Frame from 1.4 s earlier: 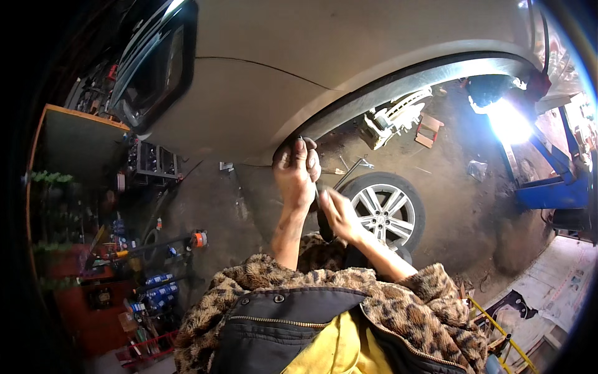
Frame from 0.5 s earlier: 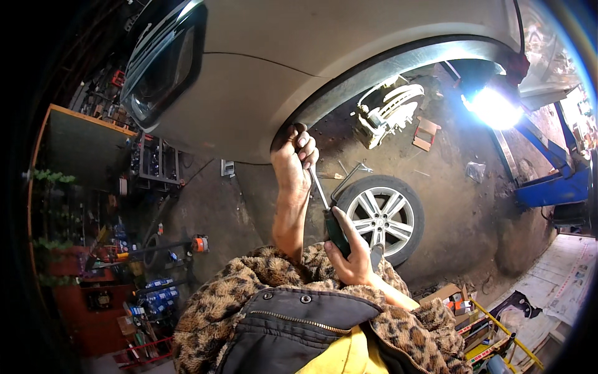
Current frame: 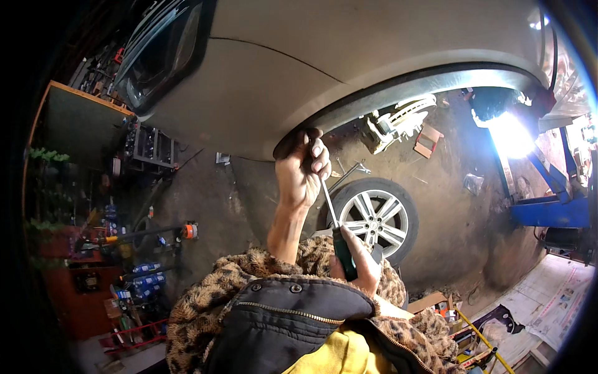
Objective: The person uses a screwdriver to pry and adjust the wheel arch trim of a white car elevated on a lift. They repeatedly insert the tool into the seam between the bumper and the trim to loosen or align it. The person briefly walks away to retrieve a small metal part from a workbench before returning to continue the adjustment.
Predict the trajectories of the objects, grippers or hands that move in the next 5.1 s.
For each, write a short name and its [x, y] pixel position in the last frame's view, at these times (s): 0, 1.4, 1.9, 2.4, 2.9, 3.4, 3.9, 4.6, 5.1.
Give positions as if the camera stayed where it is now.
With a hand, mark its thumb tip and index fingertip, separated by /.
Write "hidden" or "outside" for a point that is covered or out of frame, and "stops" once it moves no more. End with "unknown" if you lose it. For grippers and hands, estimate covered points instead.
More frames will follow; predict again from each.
green-handled screwdriver: [335, 221] [333, 217] [332, 214] [323, 213] [340, 220] [372, 207] [374, 200] [360, 210] [356, 199]
small dark screw: hidden [309, 130] hidden hidden hidden hidden hidden [343, 109] [343, 111]
left hand: [301, 134]/[319, 133] [307, 150]/[325, 141] [301, 134]/[327, 131] [301, 134]/[322, 131] [316, 137]/[337, 136] [348, 115]/[378, 115] [345, 115]/[376, 113] [315, 127]/[349, 110] [327, 116]/[374, 114]
right hand: [336, 256]/[349, 228] [335, 257]/[346, 231] [335, 255]/[348, 229] [326, 255]/[339, 228] [340, 259]/[354, 236] [370, 258]/[389, 234] [369, 273]/[390, 249] [355, 272]/[377, 239] [371, 270]/[364, 242]

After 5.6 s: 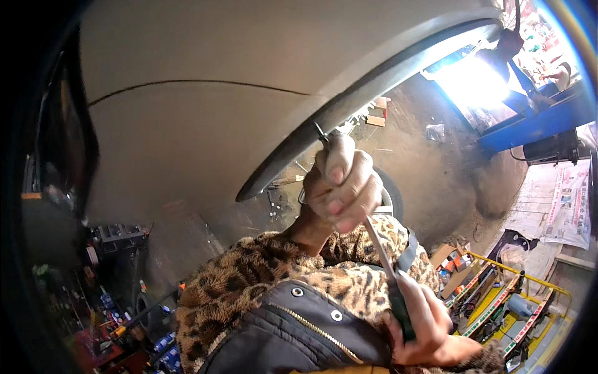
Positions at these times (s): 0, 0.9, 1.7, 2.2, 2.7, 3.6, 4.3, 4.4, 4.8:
green-handled screwdriver: [377, 245] [386, 249] [379, 250] [384, 244] [388, 245] [402, 263] [413, 230] [395, 239] [397, 230]
small dark screw: [318, 128] [319, 129] [319, 135] [314, 118] [329, 131] [338, 140] [358, 121] [324, 130] [314, 118]
left hand: [331, 183]/[334, 174] [317, 155]/[345, 156] [328, 185]/[333, 186] [330, 165]/[326, 141] [336, 167]/[353, 174] [350, 175]/[345, 190] [341, 155]/[368, 172] [324, 159]/[355, 173] [305, 133]/[341, 144]
right hand: [387, 316]/[405, 276] [406, 317]/[419, 274] [408, 320]/[408, 304] [406, 301]/[412, 289] [392, 321]/[419, 276] [412, 308]/[423, 270] [423, 288]/[429, 268] [416, 292]/[418, 269] [420, 274]/[423, 247]

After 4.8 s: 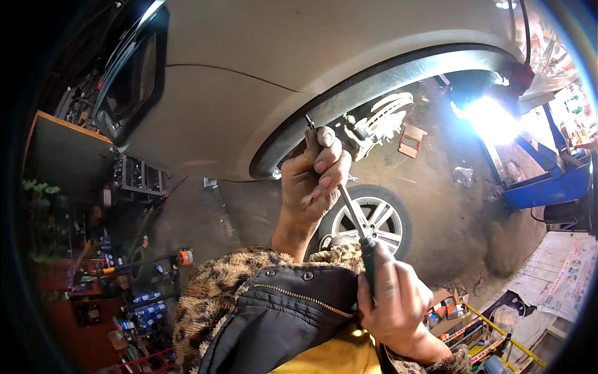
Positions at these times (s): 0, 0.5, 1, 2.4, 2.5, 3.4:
green-handled screwdriver: [356, 220] [360, 220] [355, 220] [356, 226] [349, 222] [343, 221]
small dark screw: [308, 120] [325, 123] [317, 122] [311, 124] [298, 123] hidden
left hand: [302, 129]/[323, 141] [322, 131]/[348, 140] [312, 131]/[333, 142] [311, 143]/[341, 155] [302, 142]/[324, 150] [310, 122]/[323, 140]
right hand: [375, 273]/[379, 245] [390, 272]/[368, 247] [376, 269]/[373, 249] [391, 259]/[364, 257] [375, 263]/[366, 244] [356, 256]/[345, 231]

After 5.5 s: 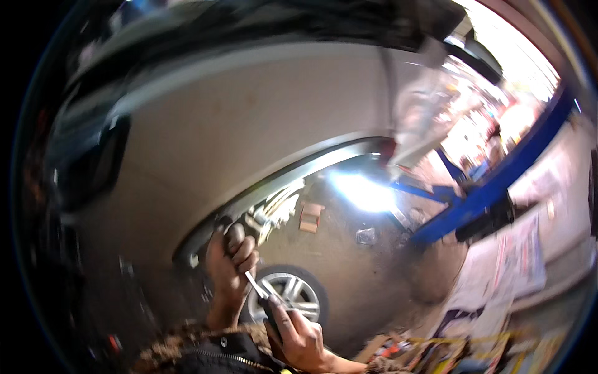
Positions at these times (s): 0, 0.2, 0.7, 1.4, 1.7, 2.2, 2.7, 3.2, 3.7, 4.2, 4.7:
left hand: [218, 224]/[227, 232] [215, 217]/[227, 234] [215, 229]/[234, 249] [213, 224]/[230, 239] [211, 220]/[227, 234] [212, 216]/[226, 236] [212, 211]/[226, 228] [206, 212]/[225, 228] [216, 230]/[228, 254] [216, 228]/[231, 255] [211, 220]/[222, 246]
right hand: [269, 324]/[274, 296] [275, 323]/[281, 292] [283, 302]/[266, 306] [285, 309]/[262, 311] [272, 319]/[277, 291] [283, 315]/[266, 305] [271, 315]/[275, 286] [274, 319]/[269, 297] [274, 317]/[277, 288] [279, 315]/[273, 297] [274, 314]/[275, 285]

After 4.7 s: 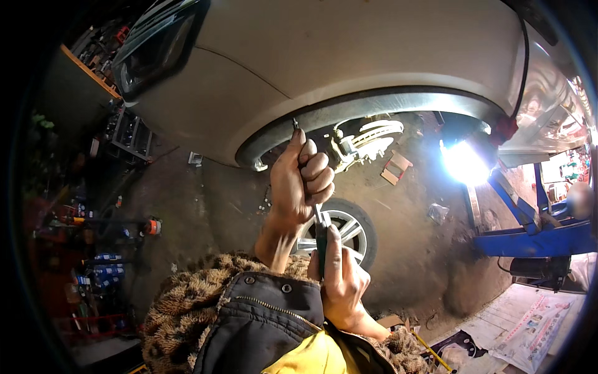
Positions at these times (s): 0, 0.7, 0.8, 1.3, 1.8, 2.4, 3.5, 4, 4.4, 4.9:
green-handled screwdriver: [319, 215] [317, 214] [320, 211] [325, 211] [319, 215] [326, 212] [327, 206] [325, 208] [328, 207] [314, 209]
left hand: [296, 129]/[298, 162] [290, 125]/[298, 150] [294, 122]/[302, 147] [303, 120]/[311, 144] [296, 145]/[319, 150] [301, 142]/[331, 146] [294, 125]/[316, 125] [292, 128]/[314, 126] [287, 125]/[317, 122] [279, 131]/[312, 133]
right hand: [320, 256]/[337, 227] [326, 252]/[318, 234] [320, 254]/[341, 226] [348, 252]/[322, 243] [319, 263]/[339, 237] [325, 254]/[345, 231] [324, 258]/[346, 237] [325, 252]/[348, 231] [333, 254]/[346, 232] [318, 257]/[337, 232]

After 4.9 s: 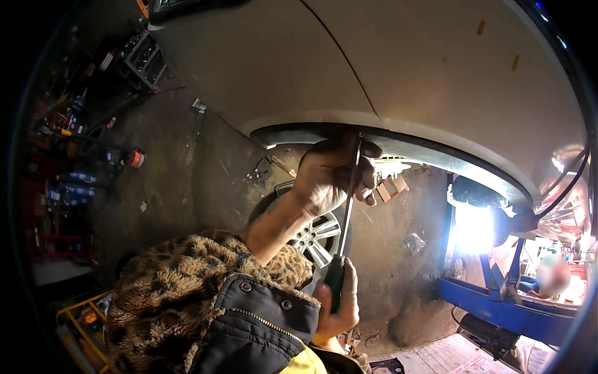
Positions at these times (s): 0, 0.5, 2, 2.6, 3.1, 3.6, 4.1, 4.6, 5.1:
green-handled screwdriver: [344, 236] [350, 238] [346, 244] [355, 245] [342, 251] [349, 245] [352, 242] [341, 252] [354, 250]
small dark screw: hidden hidden [363, 131] [380, 139] [369, 144] hidden hidden hidden hidden
left hand: [341, 131]/[377, 152] [347, 135]/[386, 155] [369, 164]/[383, 186] [366, 141]/[384, 175] [369, 143]/[374, 180] [384, 140]/[375, 175] [382, 140]/[378, 172] [376, 145]/[377, 177] [369, 164]/[366, 204]
right hand: [324, 283]/[352, 263] [329, 283]/[356, 266] [322, 278]/[349, 260] [368, 285]/[342, 261] [318, 293]/[346, 272] [329, 277]/[356, 267] [361, 279]/[339, 257] [315, 291]/[341, 275] [347, 281]/[354, 257]

